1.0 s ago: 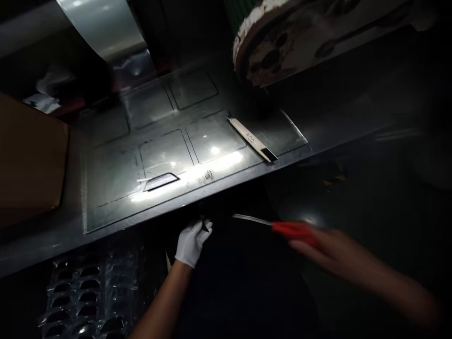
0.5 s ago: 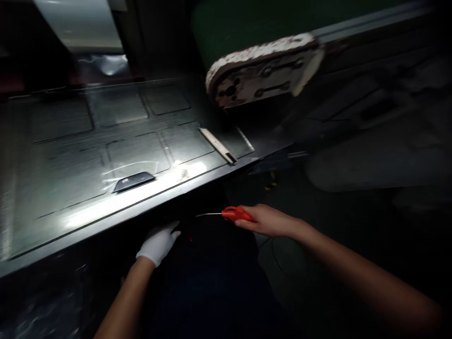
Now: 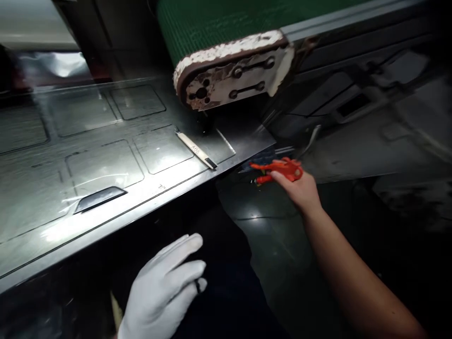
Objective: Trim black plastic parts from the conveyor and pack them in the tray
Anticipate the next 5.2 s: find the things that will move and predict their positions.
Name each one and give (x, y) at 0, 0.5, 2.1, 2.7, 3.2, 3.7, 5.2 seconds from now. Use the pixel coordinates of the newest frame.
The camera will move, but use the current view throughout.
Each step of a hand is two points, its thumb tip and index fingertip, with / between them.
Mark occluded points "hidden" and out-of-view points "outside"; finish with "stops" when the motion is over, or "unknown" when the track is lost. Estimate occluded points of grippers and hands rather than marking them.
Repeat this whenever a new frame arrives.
red air blow gun: (284, 169) (253, 167) hidden hidden hidden hidden (235, 158)
utility knife: (196, 151) (196, 151) hidden hidden hidden hidden (184, 134)
black plastic part: (100, 199) (100, 199) (100, 199) (103, 195) (110, 197) (117, 200) (98, 197)
black plastic part: (198, 284) hidden (85, 163) (59, 123) (101, 124) (97, 147) (92, 177)
left hand: (192, 277)/(202, 267) (194, 281)/(216, 279) (24, 252)/(25, 235) (75, 207)/(78, 199) unknown
right hand: (270, 172)/(269, 166) (238, 170)/(240, 169) (89, 163)/(100, 162) (67, 129)/(72, 134) (97, 128)/(105, 133) (99, 146)/(107, 148) (177, 136)/(168, 127)

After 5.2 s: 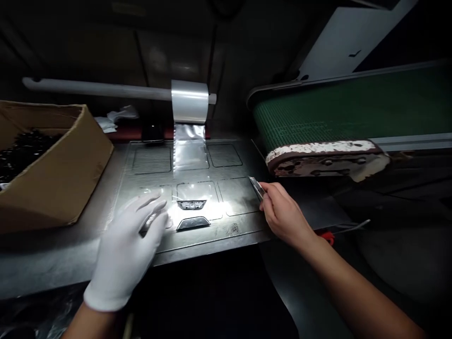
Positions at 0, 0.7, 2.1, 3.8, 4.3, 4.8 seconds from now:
utility knife: (258, 189) (204, 210) (250, 202) stops
black plastic part: (193, 223) (193, 223) outside hidden hidden hidden
left hand: (165, 216)/(167, 205) (170, 216)/(174, 211) outside/(135, 329) (166, 233)/(170, 221) (190, 182)/(193, 176) (197, 204)/(202, 204)
right hand: (264, 196)/(255, 185) (215, 207)/(204, 207) outside (204, 267)/(203, 259) (209, 267)/(204, 261) (207, 266)/(204, 260)

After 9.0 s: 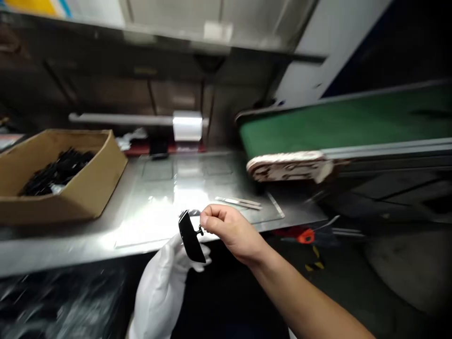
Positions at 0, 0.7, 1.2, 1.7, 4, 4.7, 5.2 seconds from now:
utility knife: (239, 202) (239, 202) (239, 202) (239, 202) (230, 202) (206, 259) (198, 270)
black plastic part: (191, 237) (200, 277) (196, 279) (202, 271) (198, 260) (193, 269) (190, 278)
left hand: (169, 247)/(196, 240) (188, 270)/(207, 256) (184, 268)/(205, 261) (167, 258)/(189, 255) (196, 254)/(198, 242) (185, 264)/(198, 250) (184, 271)/(196, 256)
right hand: (201, 220)/(206, 227) (207, 261)/(213, 270) (203, 259)/(212, 276) (208, 266)/(204, 263) (240, 202)/(235, 196) (213, 263)/(201, 261) (207, 270)/(196, 266)

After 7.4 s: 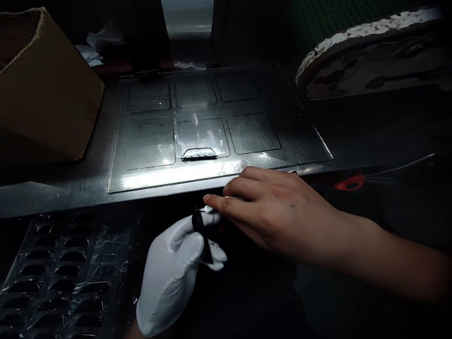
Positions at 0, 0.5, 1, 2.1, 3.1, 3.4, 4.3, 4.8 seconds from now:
utility knife: (210, 210) (220, 209) (219, 204) (207, 227) (275, 132) stops
black plastic part: (202, 236) (205, 241) (196, 231) (172, 232) (216, 182) (250, 201) hidden hidden
left hand: (203, 225)/(212, 216) (206, 226)/(224, 228) (192, 221)/(205, 213) (176, 231)/(172, 214) (211, 170)/(218, 161) (264, 192)/(260, 192) unknown
right hand: (227, 212)/(206, 197) (237, 208)/(220, 203) (237, 204)/(232, 205) (225, 228)/(215, 222) (307, 189)/(305, 188) unknown

